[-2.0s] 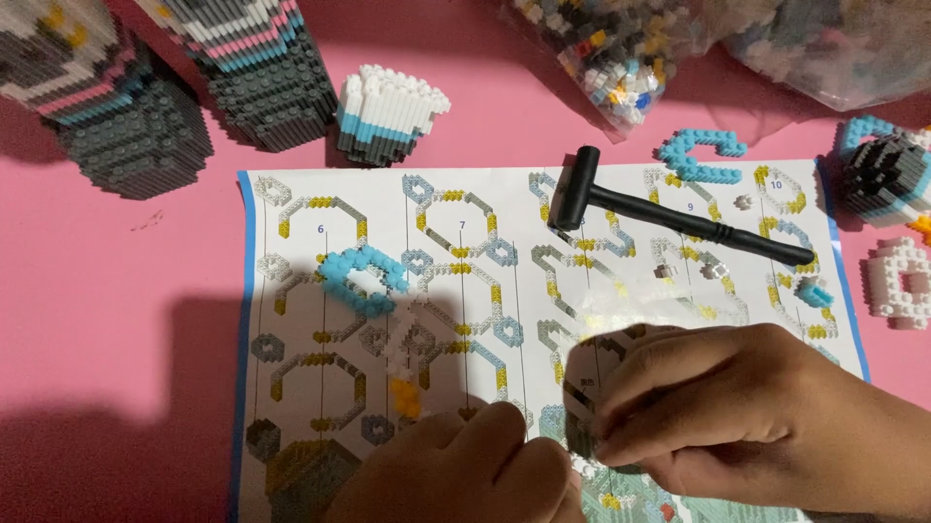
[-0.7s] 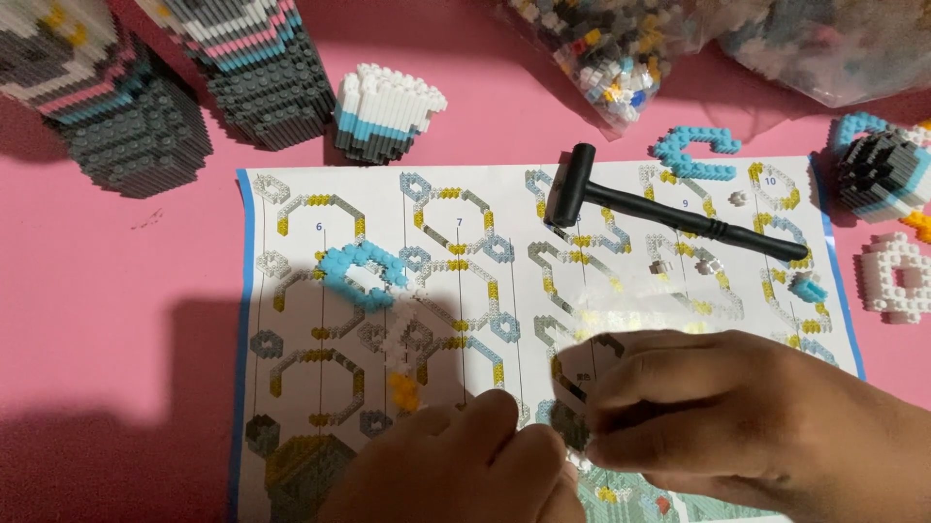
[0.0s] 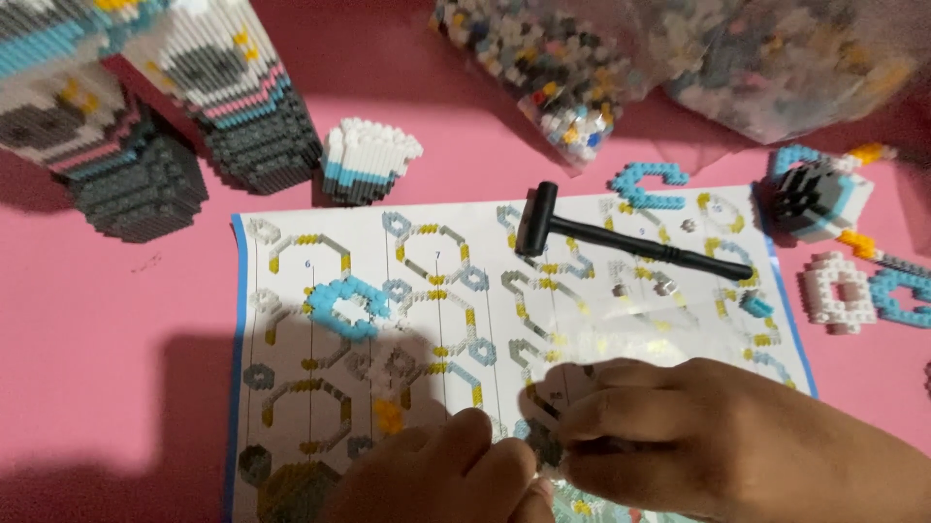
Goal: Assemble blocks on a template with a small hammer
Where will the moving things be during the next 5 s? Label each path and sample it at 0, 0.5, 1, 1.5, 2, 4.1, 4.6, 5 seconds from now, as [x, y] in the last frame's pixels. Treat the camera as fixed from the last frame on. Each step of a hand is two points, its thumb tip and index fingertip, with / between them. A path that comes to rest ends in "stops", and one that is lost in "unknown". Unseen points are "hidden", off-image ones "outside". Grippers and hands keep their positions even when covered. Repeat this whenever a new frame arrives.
block assembly with blue ring and white and orange sections: [387, 378] [391, 380] [381, 394] [368, 417] [371, 418] [505, 412] [514, 390] [506, 383]
left hand: [541, 473]/[518, 469] [551, 498]/[537, 486] [518, 468]/[530, 459] [541, 466]/[558, 457] [559, 460]/[564, 449] [482, 449]/[502, 396] [496, 429]/[513, 379] [491, 427]/[505, 378]
right hand: [601, 520]/[570, 472] [639, 502]/[568, 441] [632, 431]/[605, 387] [655, 385]/[629, 335] [643, 405]/[620, 360] outside outside outside

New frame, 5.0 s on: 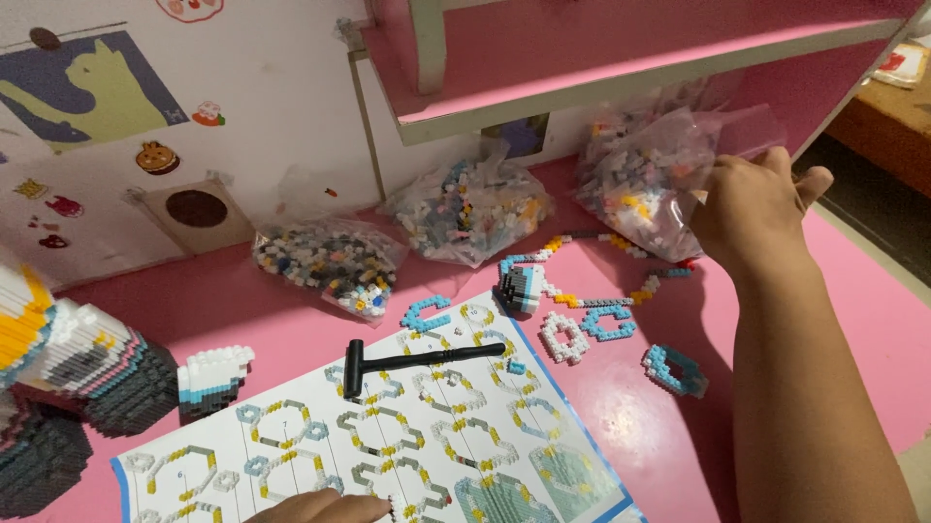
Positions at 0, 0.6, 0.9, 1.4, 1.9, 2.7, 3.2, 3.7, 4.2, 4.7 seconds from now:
block assembly with blue ring and white and orange sections: [397, 507] outside outside outside outside outside outside outside stops
short white block strip: hidden [600, 187] [431, 443] [428, 487] [440, 498] [440, 503] [429, 504] [424, 500] [416, 509] [417, 508]
left hand: outside/[399, 503] outside/[393, 522] outside outside outside outside outside outside outside outside
right hand: [691, 198]/[697, 209] [619, 224]/[616, 218] [441, 470]/[436, 466] [443, 505]/[426, 458] [452, 516]/[425, 468] [456, 522]/[433, 476] outside/[428, 483] outside/[416, 478] outside/[418, 494] outside/[421, 494]

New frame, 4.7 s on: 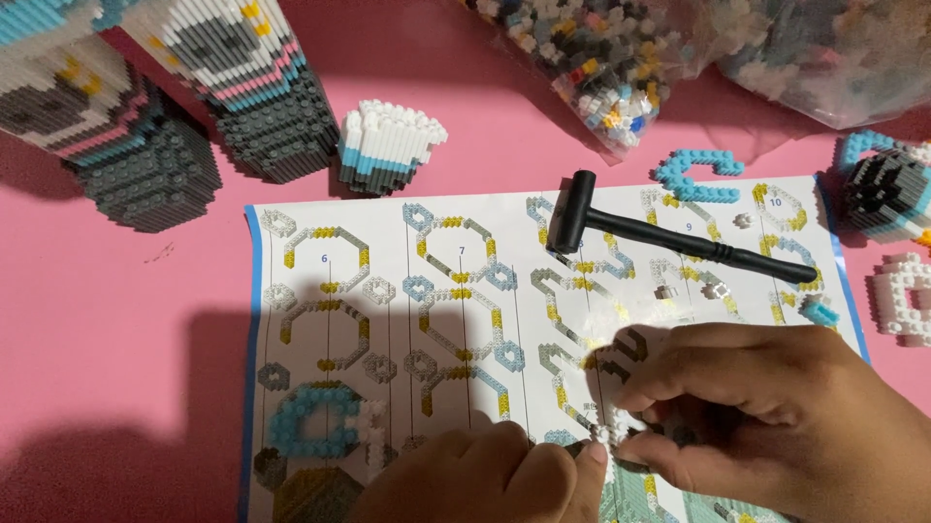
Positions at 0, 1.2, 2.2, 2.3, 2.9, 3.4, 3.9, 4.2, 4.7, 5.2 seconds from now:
block assembly with blue ring and white and orange sections: [372, 433] [372, 433] [365, 432] [365, 433] [369, 426] [366, 422] [371, 428] [358, 436] [353, 429] [353, 429]
short white block strip: [618, 424] [617, 423] [612, 419] [612, 419] [612, 414] [609, 409] [663, 419] [610, 421] [600, 414] [600, 413]
left hand: [592, 452]/[537, 497] [594, 465]/[555, 487] [592, 458]/[533, 497] [589, 453]/[532, 500] [584, 453]/[530, 494] [566, 491]/[578, 444] [579, 494]/[573, 445] [569, 456]/[583, 445] [586, 462]/[560, 466] [578, 456]/[569, 447]
right hand: [625, 462]/[628, 411] [623, 461]/[625, 404] [617, 451]/[619, 405] [618, 449]/[620, 407] [627, 441]/[632, 408] [624, 453]/[632, 417] [651, 436]/[675, 425] [618, 450]/[621, 423] [616, 435]/[613, 402] [607, 434]/[608, 396]

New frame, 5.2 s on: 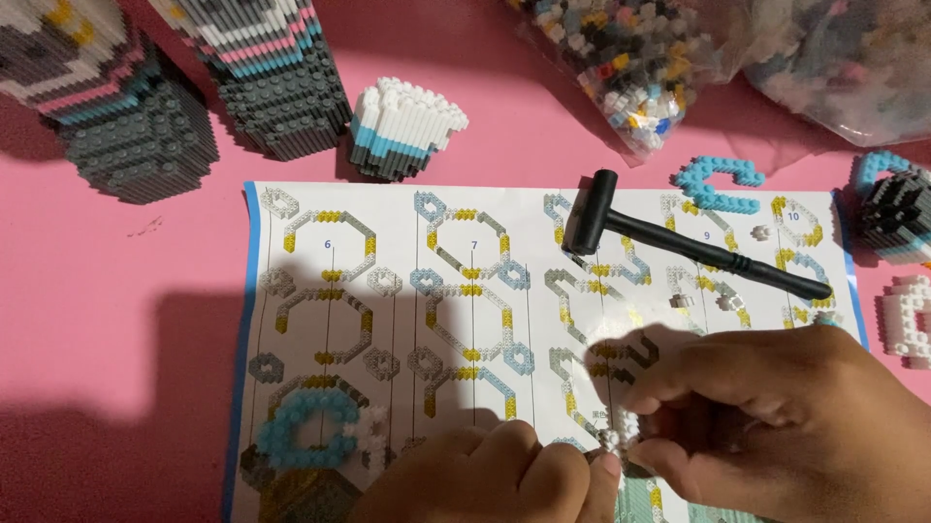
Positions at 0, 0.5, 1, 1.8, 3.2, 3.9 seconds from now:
small black hammer: [676, 243] [676, 243] [676, 243] [676, 243] [683, 326] [692, 368]
block assembly with blue ring and white and orange sections: [371, 434] [371, 434] [370, 432] [375, 427] [357, 398] [355, 396]
short white block strip: [627, 429] [626, 425] [623, 421] [623, 420] [577, 375] [577, 407]
left hand: [605, 473]/[599, 463] [606, 463]/[569, 487] [607, 462]/[583, 480] [601, 479]/[612, 455] [561, 441]/[568, 396] [527, 484]/[522, 429]
right hand: [634, 451]/[637, 412] [638, 447]/[637, 412] [638, 447]/[639, 421] [650, 444]/[639, 398] [758, 291]/[748, 266] [756, 322]/[744, 307]

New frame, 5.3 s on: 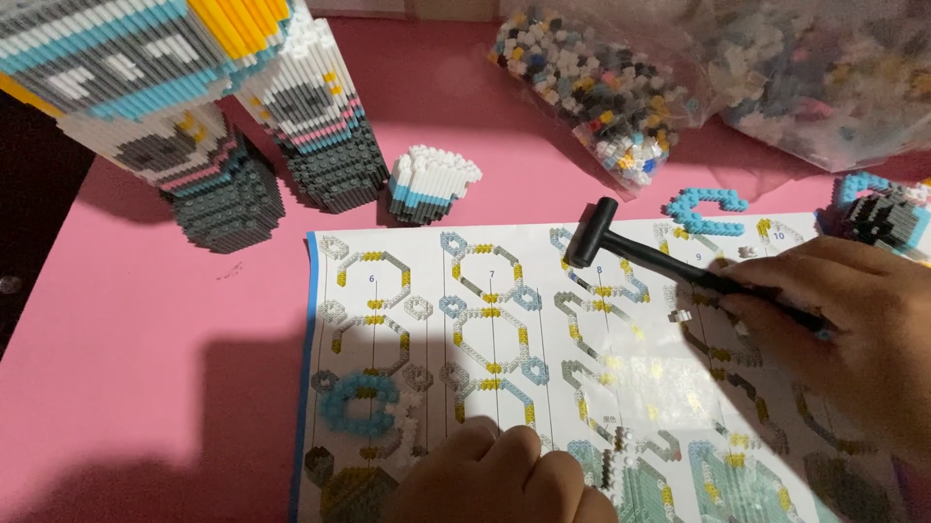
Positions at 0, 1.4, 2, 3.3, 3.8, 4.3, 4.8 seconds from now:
small black hammer: [676, 269] [644, 246] stops
block assembly with blue ring and white and orange sections: [406, 429] [431, 404] [417, 370] [385, 354] [383, 349] [384, 345] [390, 336]
left hand: [594, 494]/[561, 522] [564, 507]/outside outside/[569, 513] [517, 452]/[498, 475] [507, 461]/[490, 470] [519, 469]/[502, 460] [513, 466]/[500, 459]
right hand: [726, 293]/[719, 269] [641, 404]/[622, 385] [638, 404]/[611, 389] [561, 472]/[560, 465] [544, 466]/[549, 463] [537, 469]/[543, 471] [545, 459]/[540, 467]

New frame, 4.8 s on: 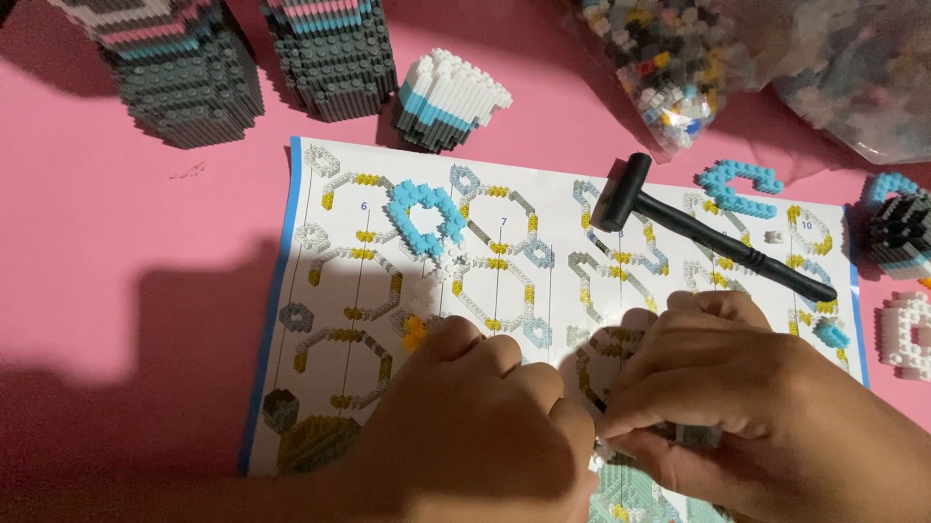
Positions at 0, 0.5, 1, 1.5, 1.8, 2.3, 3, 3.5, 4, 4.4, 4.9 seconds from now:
right hand: [609, 448]/[599, 455] [610, 455]/[605, 457] [605, 453]/[607, 454] [606, 453]/[605, 452] [604, 454]/[605, 455] [609, 449]/[603, 453] [606, 457]/[603, 455] [607, 451]/[610, 453] [612, 449]/[614, 450] [611, 437]/[625, 467] [608, 436]/[638, 463]

